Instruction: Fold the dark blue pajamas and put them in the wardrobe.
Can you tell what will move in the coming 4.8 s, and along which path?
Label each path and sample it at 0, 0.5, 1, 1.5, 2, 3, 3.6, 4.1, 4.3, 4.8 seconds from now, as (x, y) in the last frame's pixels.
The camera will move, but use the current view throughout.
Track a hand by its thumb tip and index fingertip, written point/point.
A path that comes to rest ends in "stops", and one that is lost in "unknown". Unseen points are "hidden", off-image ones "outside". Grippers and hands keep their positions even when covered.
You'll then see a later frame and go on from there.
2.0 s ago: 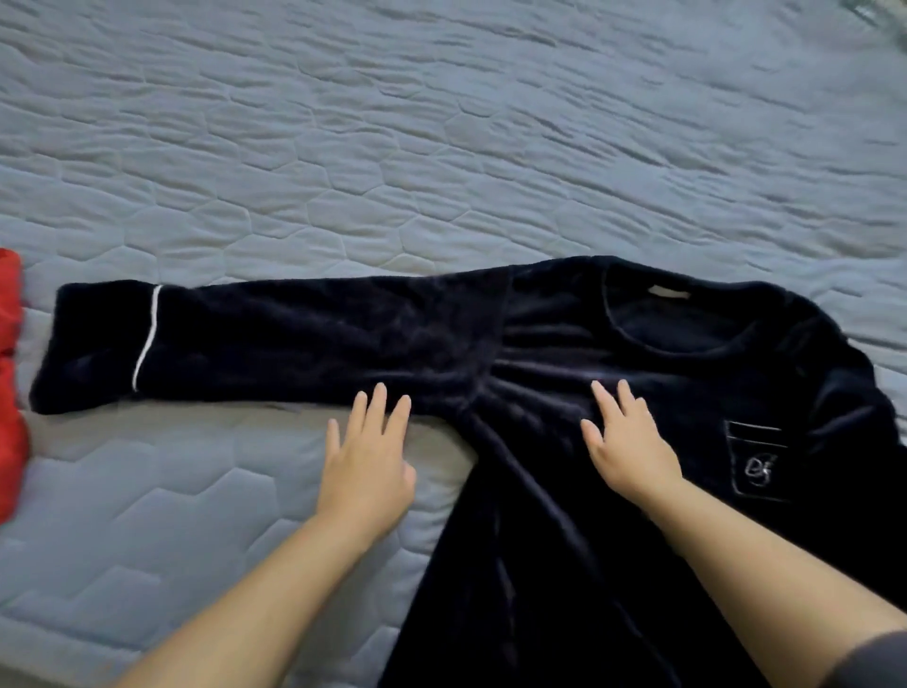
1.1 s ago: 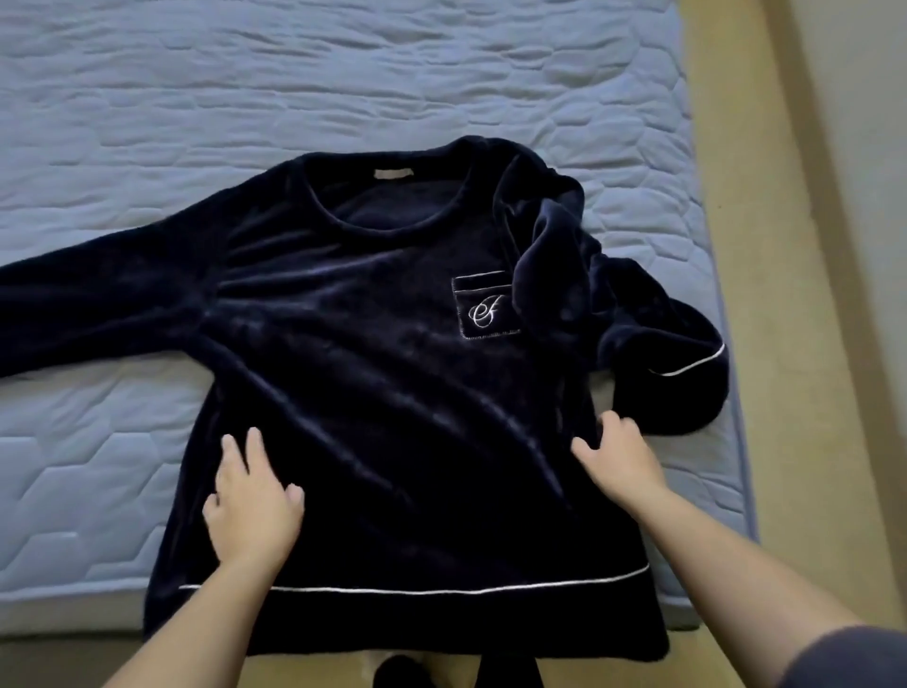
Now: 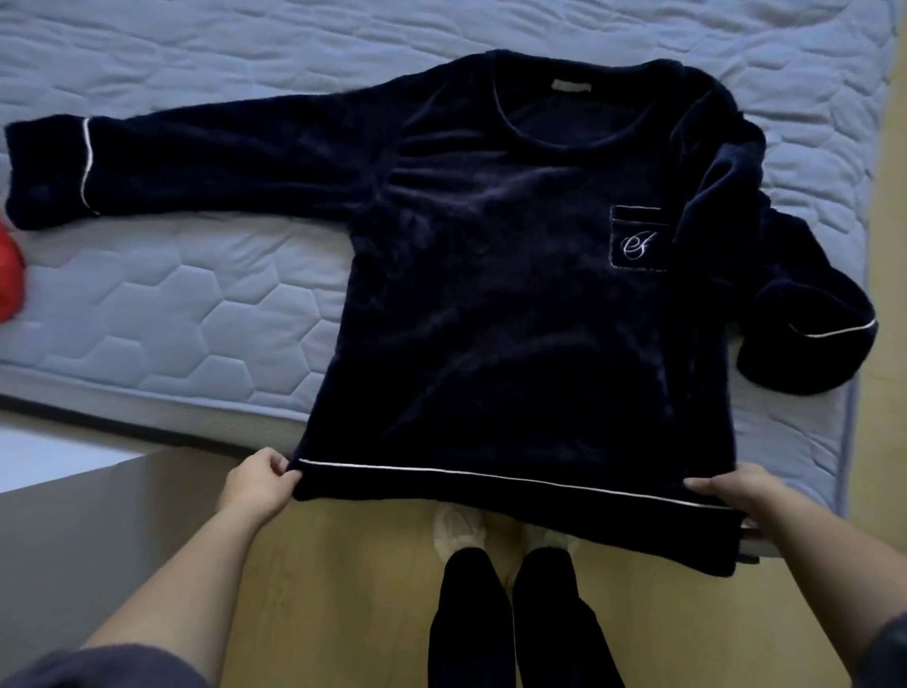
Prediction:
dark blue pajama top: (539, 298) (548, 295) (636, 282) (658, 256) (627, 196) (679, 156) (560, 274) stops
left hand: (298, 473)/(288, 477) (507, 362)/(486, 328) (810, 296)/(770, 262) (859, 274)/(832, 266) (813, 161)/(810, 160) (895, 119)/(880, 116) (847, 236)/(845, 185) (692, 351)/(675, 303) (668, 354)/(657, 307) (533, 137)/(525, 112)
right hand: (685, 489)/(711, 490) (799, 383)/(851, 358) outside outside outside outside outside (822, 351)/(809, 323) (807, 340)/(802, 314) (727, 132)/(728, 101)

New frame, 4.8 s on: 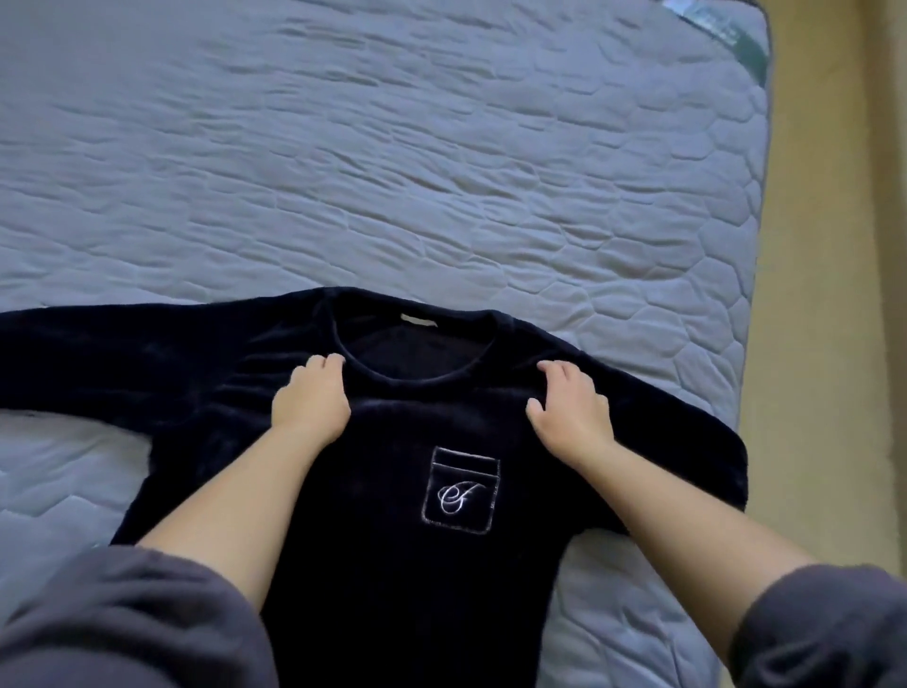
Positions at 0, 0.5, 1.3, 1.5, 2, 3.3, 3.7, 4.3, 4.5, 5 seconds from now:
dark blue pajama top: (390, 518) (402, 460) (388, 461) (389, 451) (509, 391) (556, 398) (452, 491) (363, 525) (371, 514) (347, 515)
left hand: (329, 385)/(335, 354) (317, 273)/(321, 269) (434, 351)/(400, 325) (560, 402)/(537, 353) (745, 426)/(730, 421) (874, 461)/(871, 450) (885, 453)/(874, 457) (135, 497)/(149, 487) (134, 538)/(136, 530) (403, 524)/(382, 445)
right hand: (534, 396)/(545, 360) (532, 308)/(538, 318) (594, 346)/(607, 360) (672, 426)/(694, 427) (872, 520)/(883, 530) outside outside/(867, 471) (386, 564)/(374, 571) (437, 528)/(427, 535) (519, 478)/(542, 428)

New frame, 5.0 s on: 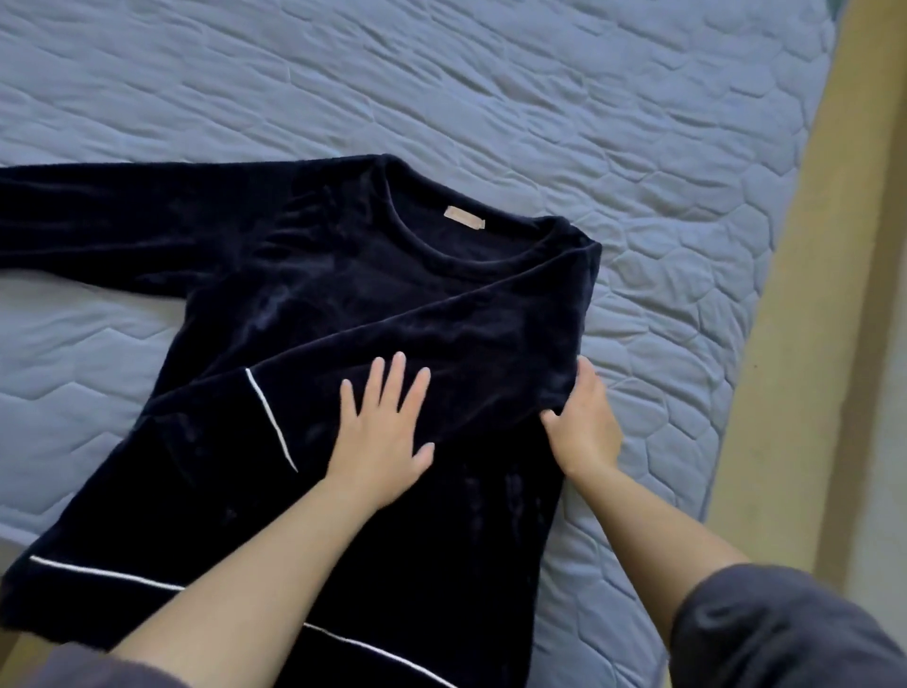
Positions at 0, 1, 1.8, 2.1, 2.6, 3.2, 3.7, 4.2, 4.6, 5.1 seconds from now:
dark blue pajama top: (361, 426) (371, 422) (375, 414) (375, 414) (401, 417) (374, 422) (291, 404) (243, 412) (210, 412) (133, 326)
left hand: (433, 435)/(418, 359) (577, 403)/(576, 417) (405, 449)/(381, 405) (235, 482)/(261, 426) (211, 367)/(206, 372) (167, 439)/(157, 439) (90, 518)/(97, 511) (24, 592)/(25, 593) outside outside
right hand: (545, 403)/(572, 358) (580, 279)/(591, 278) (478, 382)/(488, 334) (409, 443)/(424, 387) (325, 442)/(324, 388) (225, 382)/(237, 353) (184, 308)/(188, 321) (142, 365)/(186, 328) (91, 370)/(94, 310) (41, 281)/(61, 229)

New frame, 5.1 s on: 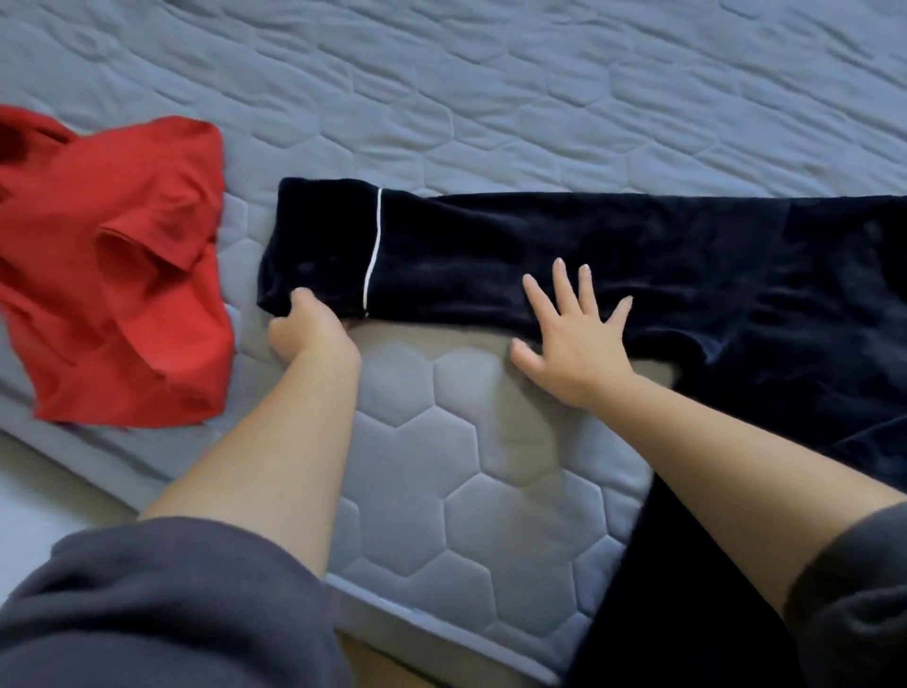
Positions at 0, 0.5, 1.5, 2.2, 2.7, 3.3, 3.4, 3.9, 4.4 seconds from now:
dark blue pajama top: (822, 440) (728, 333) outside (820, 531) (877, 545) (848, 528) (848, 528) (848, 528) (875, 548)
left hand: (315, 291)/(304, 302) (273, 183)/(255, 200) unknown
right hand: (511, 337)/(526, 273) (454, 245)/(470, 197) outside outside outside (889, 356)/outside (827, 370)/(842, 319) outside outside

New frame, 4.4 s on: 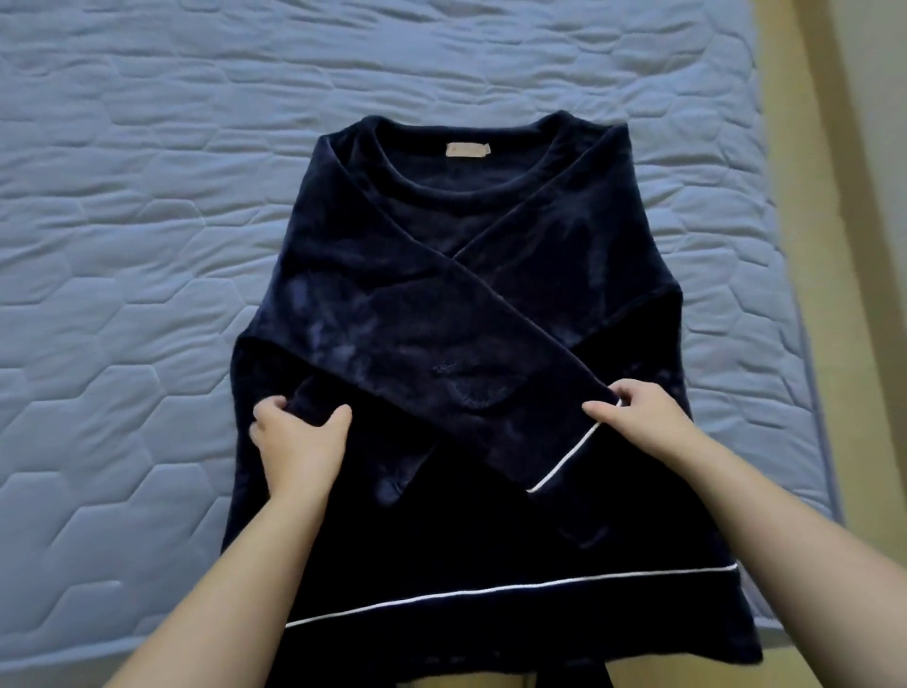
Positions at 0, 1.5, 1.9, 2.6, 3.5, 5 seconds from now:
dark blue pajama top: (475, 390) (477, 398) (470, 388) (448, 350) (474, 390) (492, 203)
left hand: (345, 405)/(286, 398) (292, 295)/(311, 295) (284, 304)/(306, 290) (262, 310)/(288, 303) (337, 454)/(298, 395) (147, 75)/(161, 97)
right hand: (583, 404)/(594, 411) (589, 363)/(588, 351) (374, 233)/(384, 238) (285, 176)/(286, 133) (545, 466)/(534, 416) (773, 55)/(780, 34)

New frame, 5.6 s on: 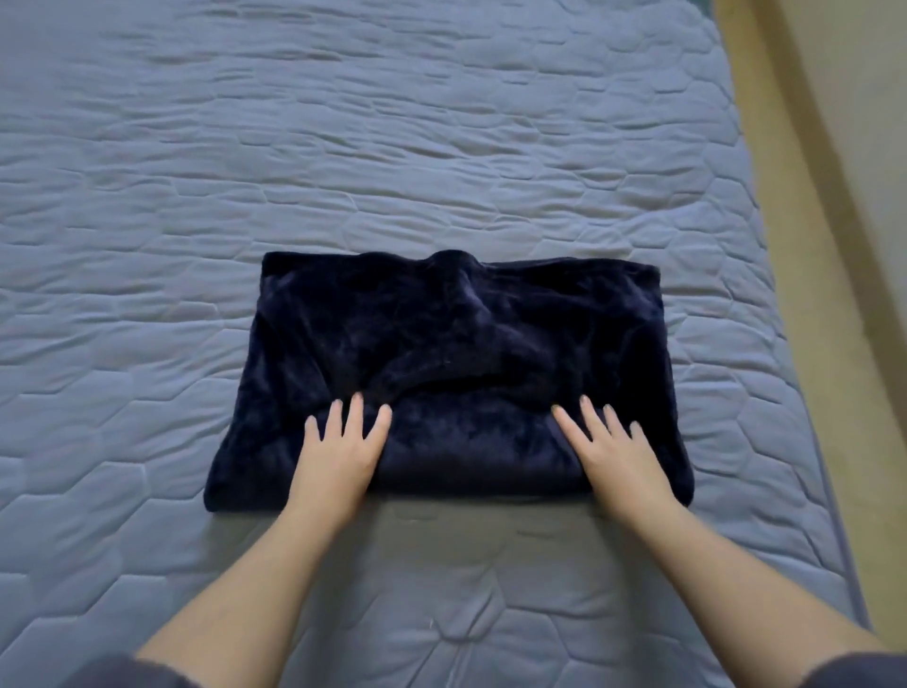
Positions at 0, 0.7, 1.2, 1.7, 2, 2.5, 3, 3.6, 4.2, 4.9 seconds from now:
dark blue pajama top: (456, 380) (456, 380) (456, 380) (456, 380) (456, 380) (452, 544) (409, 395) (472, 559) (474, 523) (466, 519)
left hand: (323, 499)/(365, 424) outside/(357, 613) (406, 475)/(399, 425) (233, 562)/(173, 557) (264, 656)/outside (399, 638)/(402, 619) (129, 306)/(239, 341) (328, 602)/(340, 627) (307, 477)/(317, 470) (424, 484)/(394, 417)
right hand: (627, 497)/(583, 436) outside/(590, 619) (503, 481)/(510, 432) (653, 564)/(688, 517) (577, 533)/(591, 470) (421, 450)/(437, 420) (571, 252)/(541, 240) (571, 670)/(564, 643) (597, 473)/(597, 462) (451, 507)/(462, 451)

